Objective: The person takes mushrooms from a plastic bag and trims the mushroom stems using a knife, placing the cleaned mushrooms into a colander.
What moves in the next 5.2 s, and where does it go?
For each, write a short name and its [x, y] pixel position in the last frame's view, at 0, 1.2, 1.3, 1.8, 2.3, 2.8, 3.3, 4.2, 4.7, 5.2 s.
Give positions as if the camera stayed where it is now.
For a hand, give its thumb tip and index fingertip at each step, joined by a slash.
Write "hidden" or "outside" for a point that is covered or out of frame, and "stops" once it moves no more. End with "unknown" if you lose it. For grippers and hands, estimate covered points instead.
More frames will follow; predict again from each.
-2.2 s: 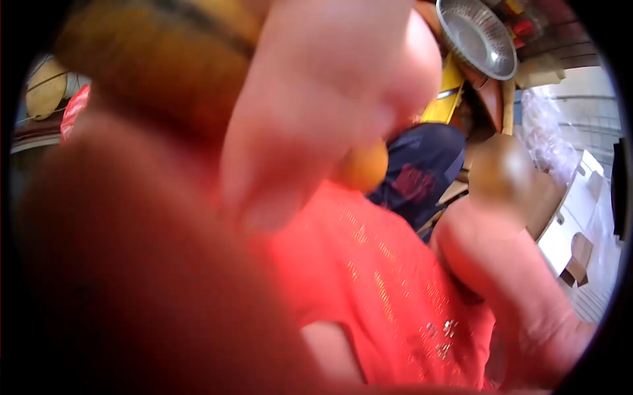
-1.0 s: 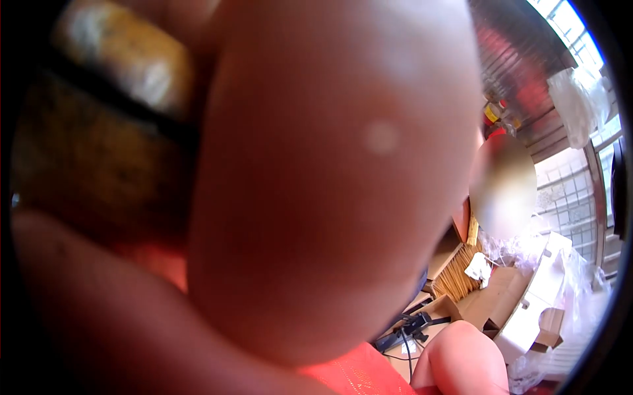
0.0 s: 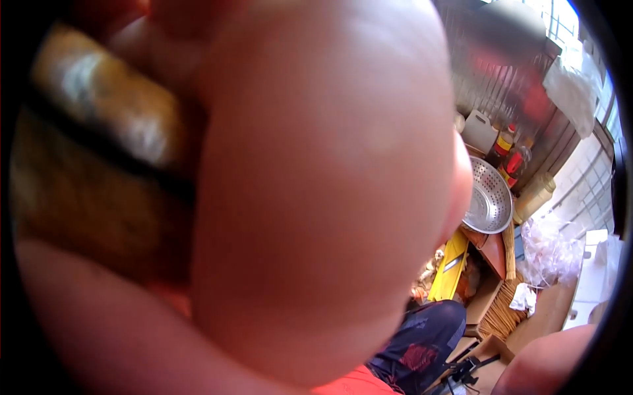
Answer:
curved knife with wooden handle: [107, 148] [365, 242] [378, 241] [360, 251] [346, 260] [346, 269] [343, 271] [345, 266] [361, 246] [404, 246]
pale gray oyster mushroom cluster: hidden [205, 285] [205, 285] [205, 285] [206, 285] [210, 293] [210, 296] [192, 245] [332, 264] [356, 268]
left hand: [333, 369]/[417, 287] [328, 275]/[316, 240] [270, 259]/[266, 233] [191, 272]/[192, 263] [191, 280]/[194, 272] [209, 282]/[207, 277] [213, 285]/[206, 278] [186, 250]/[184, 236] [314, 289]/[320, 271] [338, 296]/[335, 262]

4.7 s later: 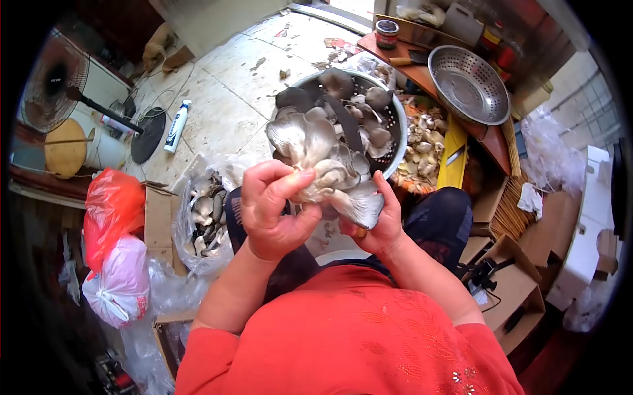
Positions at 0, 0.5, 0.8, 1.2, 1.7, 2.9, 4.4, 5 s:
curved knife with wooden handle: [353, 140] [402, 134] [384, 141] [336, 181] [331, 167] [330, 164] [347, 157] [342, 155]
pale gray oyster mushroom cluster: [324, 166] [353, 166] [339, 165] [296, 132] [302, 131] [313, 133] [318, 133] [322, 141]
left hand: [309, 200]/[308, 175] [338, 202]/[326, 163] [323, 181]/[314, 156] [292, 146]/[281, 135] [302, 145]/[291, 136] [301, 142]/[293, 135] [307, 141]/[305, 130] [310, 151]/[311, 143]
right hand: [380, 170]/[341, 175] [401, 170]/[369, 158] [388, 167]/[368, 161] [348, 213]/[350, 206] [338, 196]/[351, 196] [336, 193]/[352, 198] [352, 185]/[368, 189] [349, 178]/[364, 186]

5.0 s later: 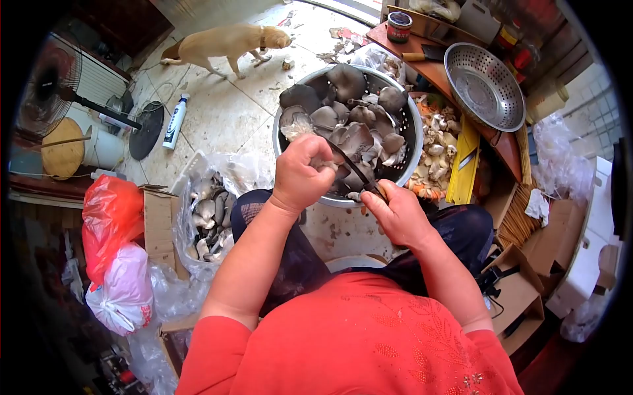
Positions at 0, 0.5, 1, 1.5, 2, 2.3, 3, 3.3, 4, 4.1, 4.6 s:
curved knife with wooden handle: [356, 169] [342, 134] [350, 125] [357, 124] [340, 130] [337, 128] [333, 116] [335, 127] [344, 129] [343, 129] [340, 134]
pale gray oyster mushroom cluster: [334, 153] [317, 112] [317, 110] [323, 116] [306, 99] [305, 94] [322, 109] [305, 98] stops
left hand: [322, 164]/[323, 156] [301, 124]/[299, 119] [305, 121]/[302, 114] [301, 126]/[300, 106] [291, 110]/[283, 100] [292, 110]/[282, 102] [314, 121]/[306, 111] [289, 107]/[287, 103] [287, 111]/[286, 103] [289, 109]/[291, 102] [284, 109]/[291, 100]
right hand: [364, 196]/[379, 203] [355, 157]/[369, 166] [367, 148]/[376, 163] [371, 150]/[382, 157] [349, 161]/[361, 164] [346, 160]/[357, 161] [339, 141]/[354, 147] [341, 149]/[353, 153] [353, 156]/[362, 161] [350, 157]/[361, 160] [346, 156]/[360, 156]

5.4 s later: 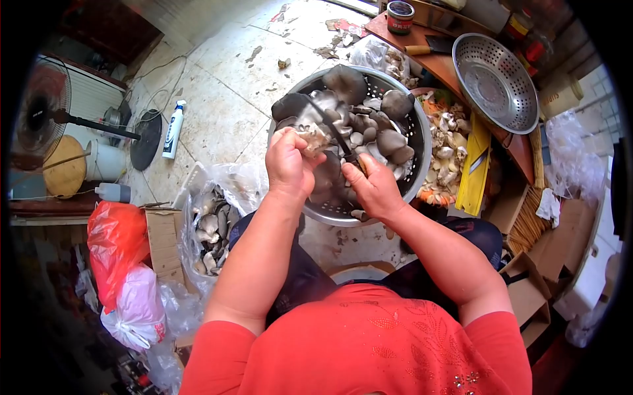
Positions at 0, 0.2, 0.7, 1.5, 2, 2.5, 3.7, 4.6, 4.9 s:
curved knife with wooden handle: [338, 138] [356, 126] [346, 146] [343, 154] [373, 126] [348, 149] [357, 141] [350, 150] [352, 162]
pale gray oyster mushroom cluster: [311, 131] [304, 120] [319, 124] [314, 123] [316, 130] [307, 132] [314, 133] [319, 140] [326, 154]
left hand: [299, 140]/[298, 128] [294, 137]/[288, 123] [301, 140]/[298, 124] [298, 135]/[292, 125] [296, 144]/[298, 133] [288, 144]/[294, 138] [296, 149]/[292, 133] [311, 150]/[302, 134] [318, 161]/[315, 144]
right hand: [344, 167]/[354, 170] [359, 161]/[361, 177] [360, 180]/[365, 186] [354, 179]/[363, 194] [375, 159]/[377, 175] [367, 181]/[376, 182] [372, 169]/[378, 183] [361, 169]/[370, 191] [361, 174]/[370, 200]

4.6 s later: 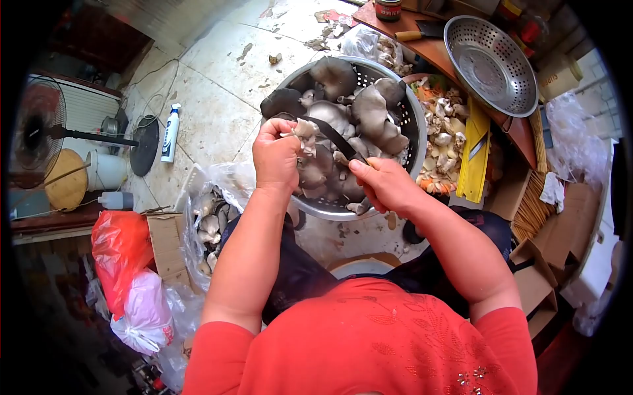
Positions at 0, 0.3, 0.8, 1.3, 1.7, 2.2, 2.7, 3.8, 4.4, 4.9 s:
curved knife with wooden handle: [339, 143] [342, 156] [346, 144] [372, 206] [442, 151] hidden hidden hidden hidden [372, 182]
pale gray oyster mushroom cluster: [307, 135] [316, 149] [287, 135] [419, 124] hidden hidden hidden hidden hidden hidden
gray-brown oyster mushroom cluster: [209, 227] [209, 227] [209, 227] [209, 227] [209, 227] [209, 227] [209, 227] [195, 234] [165, 263] [303, 245]
left hand: [299, 145]/[289, 131] [309, 156]/[304, 140] [281, 146]/[272, 128] [406, 136]/[400, 103] [380, 170]/[373, 147] [187, 259]/[181, 253] [210, 243]/[207, 240] [201, 243]/[195, 241] [167, 280]/[166, 257] [295, 271]/[288, 242]
right hand: [351, 163]/[363, 184] [352, 167]/[363, 193] [360, 168]/[367, 191] [400, 256]/[402, 231] [434, 232]/[434, 220] [612, 162]/[588, 155] outside [225, 15]/[235, 6] [149, 249]/[156, 211] [339, 254]/[344, 230]

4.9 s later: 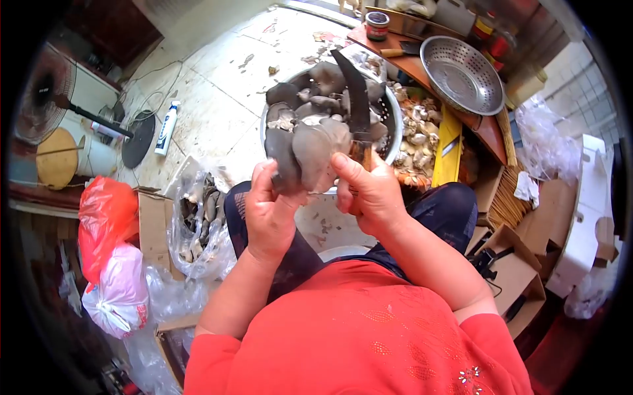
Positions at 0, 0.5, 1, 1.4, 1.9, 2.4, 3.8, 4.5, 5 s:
curved knife with wooden handle: [359, 107] [373, 137] [366, 140] [375, 138] [344, 177] [340, 169] [341, 145] [329, 108] [330, 114]
gray-brown oyster mushroom cluster: [307, 156] [333, 173] [333, 180] [331, 173] [305, 133] [307, 132] [287, 89] [309, 93] [317, 97]
left hand: [297, 184]/[292, 163] [315, 196]/[318, 175] [293, 191]/[315, 177] [314, 184]/[321, 172] [295, 142]/[293, 138] [303, 138]/[303, 135] [286, 95]/[276, 96] [299, 97]/[291, 92] [311, 110]/[302, 102]
right hand: [336, 156]/[337, 154] [351, 187]/[344, 175] [354, 189]/[345, 184] [362, 178]/[359, 173] [351, 220]/[353, 212] [348, 211]/[347, 204] [354, 186]/[358, 180] [349, 134]/[350, 127] [350, 139]/[352, 134]

